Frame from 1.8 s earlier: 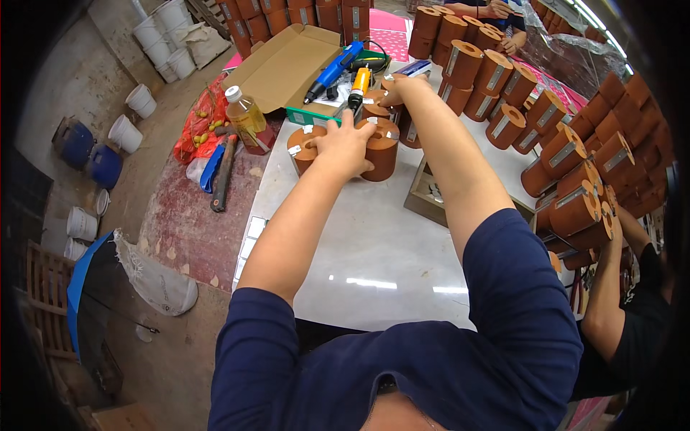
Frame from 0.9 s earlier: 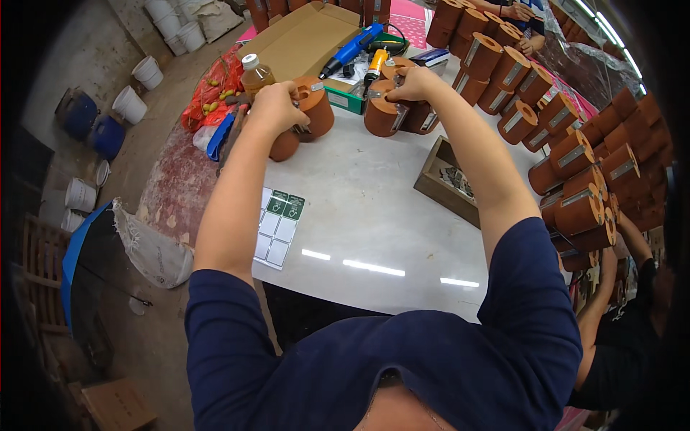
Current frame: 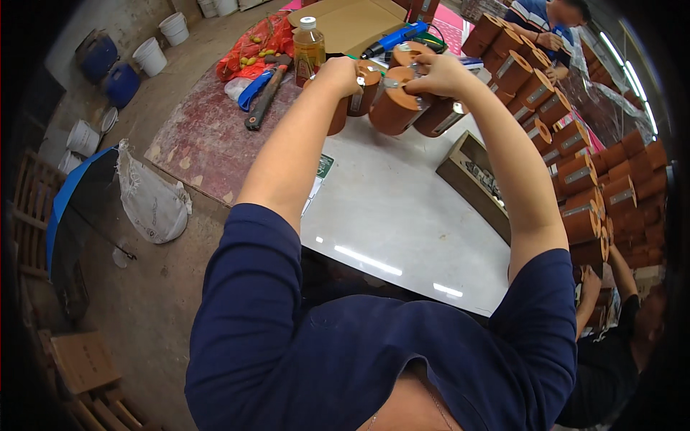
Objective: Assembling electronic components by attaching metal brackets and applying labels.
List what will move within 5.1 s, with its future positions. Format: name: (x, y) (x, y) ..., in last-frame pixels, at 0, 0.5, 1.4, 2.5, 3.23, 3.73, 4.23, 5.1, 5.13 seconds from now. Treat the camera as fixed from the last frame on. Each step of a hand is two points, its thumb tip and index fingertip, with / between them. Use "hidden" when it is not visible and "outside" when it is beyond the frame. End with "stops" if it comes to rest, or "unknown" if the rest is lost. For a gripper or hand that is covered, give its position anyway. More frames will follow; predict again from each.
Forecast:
pair of brown cylinders with metal brackets: (345, 97) (333, 98) stops
trio of brown cylinders with metal brackets: (415, 95) (381, 120) (391, 127) stops
brown cylinder with metal brackets: (544, 266) (544, 266) (537, 266) (428, 243) (428, 246) (432, 245) (428, 245) stops
small red-handled screwdriver: hidden hidden (474, 344) (463, 256) (448, 251) (478, 257) (448, 255) stops
left hand: (356, 90)/(352, 76) (346, 70)/(344, 64) (525, 287)/(544, 269) (430, 272)/(429, 235) (431, 272)/(431, 238) (434, 274)/(433, 239) (435, 273)/(434, 239) (442, 269)/(433, 233) (441, 269)/(432, 232)
right hand: (406, 89)/(418, 62) (363, 115)/(382, 100) (487, 319)/(482, 320) (499, 226)/(475, 241) (455, 231)/(451, 235) (519, 217)/(494, 216) (474, 220)/(463, 220) (457, 217)/(449, 217) (453, 219)/(447, 218)

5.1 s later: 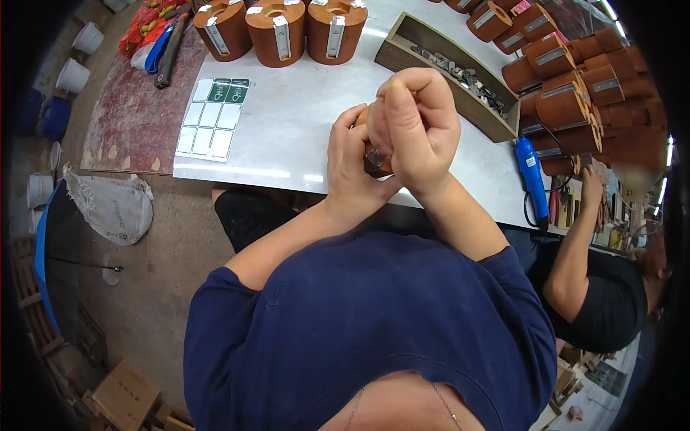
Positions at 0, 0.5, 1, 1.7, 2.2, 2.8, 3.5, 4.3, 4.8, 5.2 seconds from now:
brown cylinder with metal brackets: (378, 140) (387, 138) (383, 141) (371, 137) (370, 137) (374, 140) (374, 143) (355, 132) stops
small red-handled screwdriver: (395, 139) (393, 137) (406, 140) (423, 145) (407, 153) hidden hidden (427, 133) (403, 131) (400, 130)
left hand: (407, 169)/(382, 125) (408, 167)/(381, 126) (404, 167)/(383, 126) (390, 174)/(367, 144) (398, 163)/(367, 142) (397, 170)/(371, 147) (397, 169)/(373, 145) (351, 175)/(349, 132) (386, 156)/(360, 135) (385, 156)/(357, 136)
right hand: (393, 90)/(385, 93) (395, 93)/(401, 83) (393, 99)/(395, 104) (457, 88)/(448, 90) (422, 106)/(420, 109) (413, 119)/(409, 122) (415, 116)/(406, 134) (473, 67)/(450, 93) (430, 74)/(412, 95) (405, 80)/(394, 97)

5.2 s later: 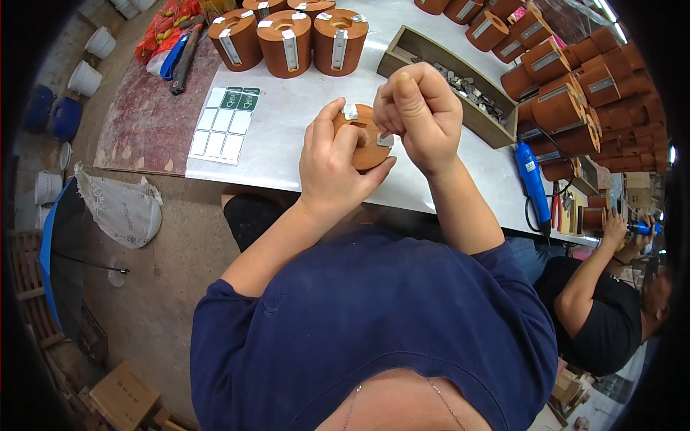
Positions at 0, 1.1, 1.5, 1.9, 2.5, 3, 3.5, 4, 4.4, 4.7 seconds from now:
brown cylinder with metal brackets: (360, 137) (363, 140) (362, 136) (356, 138) (353, 143) (353, 143) (355, 142) (270, 92) (227, 70) (248, 59)
small red-handled screwdriver: (394, 130) (393, 131) (393, 132) (388, 143) (436, 145) (450, 156) (452, 151) hidden hidden hidden
sheet of green and white labels: (224, 124) (224, 124) (224, 124) (224, 124) (229, 116) (179, 125) stops
left hand: (385, 160)/(358, 141) (382, 161)/(365, 144) (380, 158)/(363, 141) (360, 151)/(322, 107) (210, 126)/(185, 120) (157, 132)/(144, 127) (353, 143)/(321, 71) (293, 106)/(253, 47) (237, 63)/(207, 35) (263, 61)/(226, 26)
right hand: (396, 85)/(388, 101) (387, 81)/(379, 101) (394, 72)/(387, 94) (401, 94)/(396, 105) (470, 103)/(458, 116) (484, 117)/(469, 127) (484, 111)/(471, 122) (499, 138)/(492, 143) (565, 126)/(580, 121) (554, 111)/(574, 103)

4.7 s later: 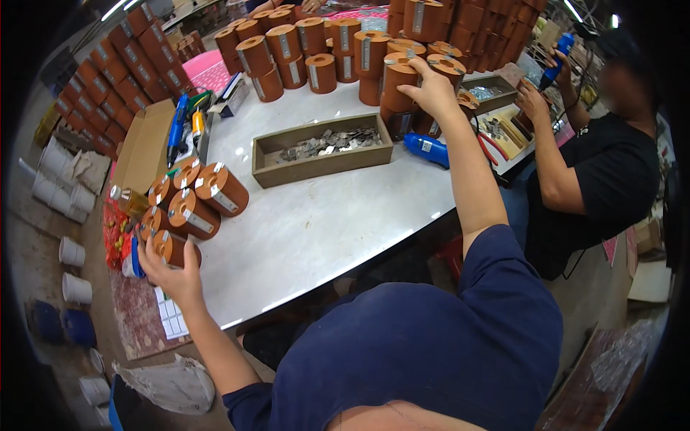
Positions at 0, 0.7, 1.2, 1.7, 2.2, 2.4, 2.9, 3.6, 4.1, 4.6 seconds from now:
brown cylinder with metal brackets: (402, 83) (285, 245) (286, 247) (287, 247) (287, 248) (287, 249) (287, 247) (273, 245) (276, 242) (276, 240)
small red-handled screwdriver: hidden hidden (290, 242) (284, 248) (278, 255) (281, 249) (288, 233) (298, 209) (273, 244) (268, 248)
left hand: (185, 243)/(148, 237) (311, 275)/(281, 244) (312, 255)/(286, 249) (311, 255)/(286, 250) (310, 257)/(286, 249) (310, 257)/(286, 249) (308, 260)/(286, 247) (293, 263)/(270, 253) (294, 255)/(276, 241) (294, 251)/(275, 241)
right hand: (402, 86)/(411, 61) (301, 269)/(290, 245) (276, 204)/(264, 194) (267, 222)/(261, 210) (244, 217)/(245, 227) (248, 230)/(250, 238) (255, 235)/(256, 240) (295, 160)/(285, 164) (258, 200)/(249, 205) (245, 211)/(241, 216)

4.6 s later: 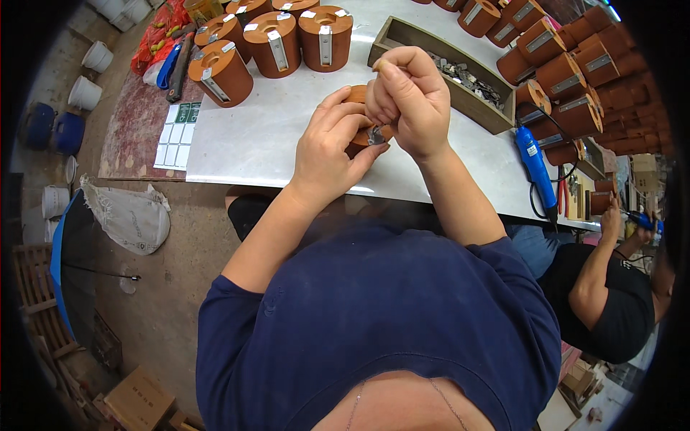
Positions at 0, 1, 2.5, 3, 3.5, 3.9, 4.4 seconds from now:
brown cylinder with metal brackets: (365, 122) (365, 121) (347, 114) (348, 116) (350, 117) (351, 111) (349, 110)
small red-handled screwdriver: (383, 125) hidden (364, 114) (359, 113) (377, 105) (395, 97) (447, 106)
left hand: (379, 146)/(369, 122) (386, 146)/(371, 121) (368, 143)/(353, 119) (374, 138)/(355, 117) (373, 136)/(359, 113) (372, 145)/(362, 111) (378, 135)/(353, 107)
right hand: (389, 68)/(376, 70) (372, 74)/(375, 76) (375, 56)/(367, 53) (346, 59)/(346, 58) (347, 60)/(344, 69) (428, 58)/(421, 57) (493, 59)/(480, 60)

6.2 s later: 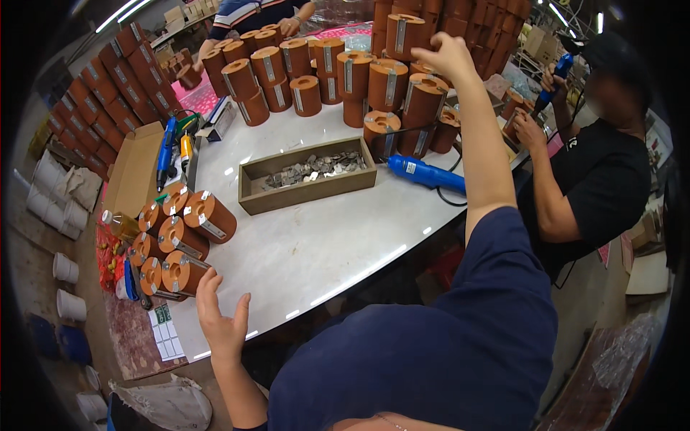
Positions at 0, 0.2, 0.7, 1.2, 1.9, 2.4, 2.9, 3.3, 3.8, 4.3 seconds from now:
brown cylinder with metal brackets: (405, 37) (406, 36) (354, 56) (278, 278) (276, 278) (275, 278) (280, 283) (278, 283) (274, 283) (268, 275)
small red-handled screwdriver: hidden hidden hidden hidden (277, 280) (272, 286) hidden hidden hidden (278, 257)
left hand: (242, 296)/(218, 277) (261, 299)/(237, 280) (276, 284)/(249, 262) (303, 293)/(269, 270) (305, 289)/(283, 277) (306, 288)/(281, 277) (304, 280)/(281, 272) (302, 279)/(279, 266) (303, 287)/(283, 276) (276, 299)/(262, 276)
right hand: (416, 54)/(432, 38) (398, 33)/(411, 18) (362, 85)/(366, 59) (303, 291)/(281, 264) (257, 255)/(255, 245) (252, 268)/(251, 267) (240, 267)/(239, 256) (236, 273)/(238, 263) (246, 283)/(240, 273) (264, 201)/(256, 197)

